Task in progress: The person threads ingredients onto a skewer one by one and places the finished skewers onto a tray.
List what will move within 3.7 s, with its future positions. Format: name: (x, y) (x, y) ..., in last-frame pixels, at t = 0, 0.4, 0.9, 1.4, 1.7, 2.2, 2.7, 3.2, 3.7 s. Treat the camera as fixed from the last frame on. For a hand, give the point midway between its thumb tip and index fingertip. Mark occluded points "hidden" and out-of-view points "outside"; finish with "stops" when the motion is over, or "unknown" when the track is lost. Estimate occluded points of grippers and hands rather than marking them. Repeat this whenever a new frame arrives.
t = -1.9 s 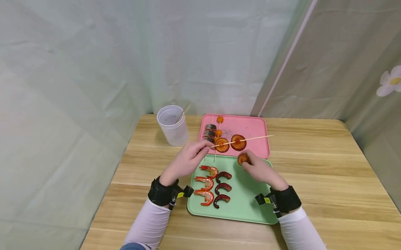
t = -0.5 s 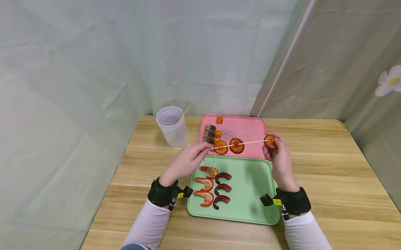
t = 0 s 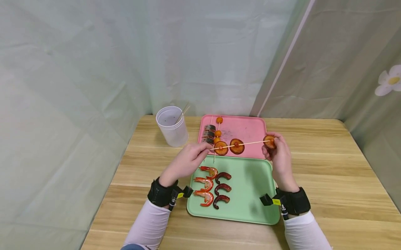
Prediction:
wooden skewer: (239, 144) (240, 145) (240, 145) (239, 144) (240, 144) (240, 145) (241, 145) (241, 144) (230, 134)
orange-brown mushroom: (237, 146) (237, 146) (237, 146) (237, 145) (236, 145) (238, 146) (237, 146) (238, 146) (232, 134)
orange-brown mushroom: (269, 142) (270, 142) (265, 142) (261, 142) (260, 142) (259, 142) (259, 144) (257, 144) (246, 126)
right hand: (265, 136) (265, 136) (260, 135) (250, 138) (246, 140) (247, 142) (245, 144) (244, 141) (260, 132)

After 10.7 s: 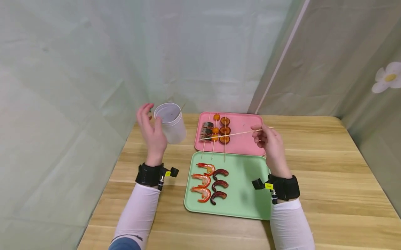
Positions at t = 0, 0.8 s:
left hand: (149, 111) (203, 145)
right hand: (251, 127) (240, 133)

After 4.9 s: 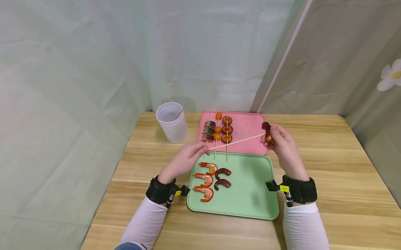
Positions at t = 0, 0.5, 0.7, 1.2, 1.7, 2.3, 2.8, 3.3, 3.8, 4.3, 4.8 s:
wooden skewer: (236, 142) (236, 142) (236, 143) (237, 140) (237, 136) (242, 137) (241, 135) (238, 133) (234, 129) (232, 127) (230, 124)
dark red octopus tentacle: (267, 130) (265, 131) (262, 130) (256, 128) (246, 127) (222, 141) (222, 140) (219, 138) (215, 136) (212, 134) (210, 133)
left hand: (201, 152) (202, 153) (202, 153) (204, 150) (206, 148) (209, 152) (209, 152) (207, 150) (202, 147) (200, 146) (198, 144)
right hand: (262, 130) (258, 130) (256, 132) (251, 130) (237, 138) (215, 152) (214, 152) (217, 148) (218, 168) (216, 180) (216, 184)

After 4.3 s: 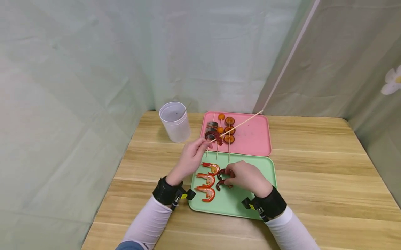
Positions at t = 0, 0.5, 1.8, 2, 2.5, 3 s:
dark red octopus tentacle: (224, 183) (223, 182) (227, 181) (228, 179) (231, 176) (241, 167)
right hand: (218, 180) (219, 184) (225, 185) (226, 183) (228, 179) (234, 173)

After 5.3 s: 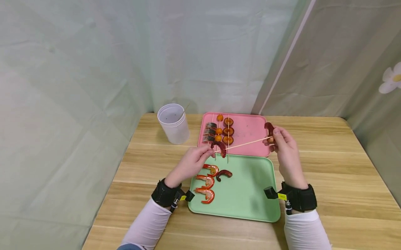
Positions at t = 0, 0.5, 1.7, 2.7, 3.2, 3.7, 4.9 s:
dark red octopus tentacle: (270, 129) (267, 128) (237, 138) (228, 145) stops
right hand: (266, 131) (262, 130) (233, 140) (222, 146) stops

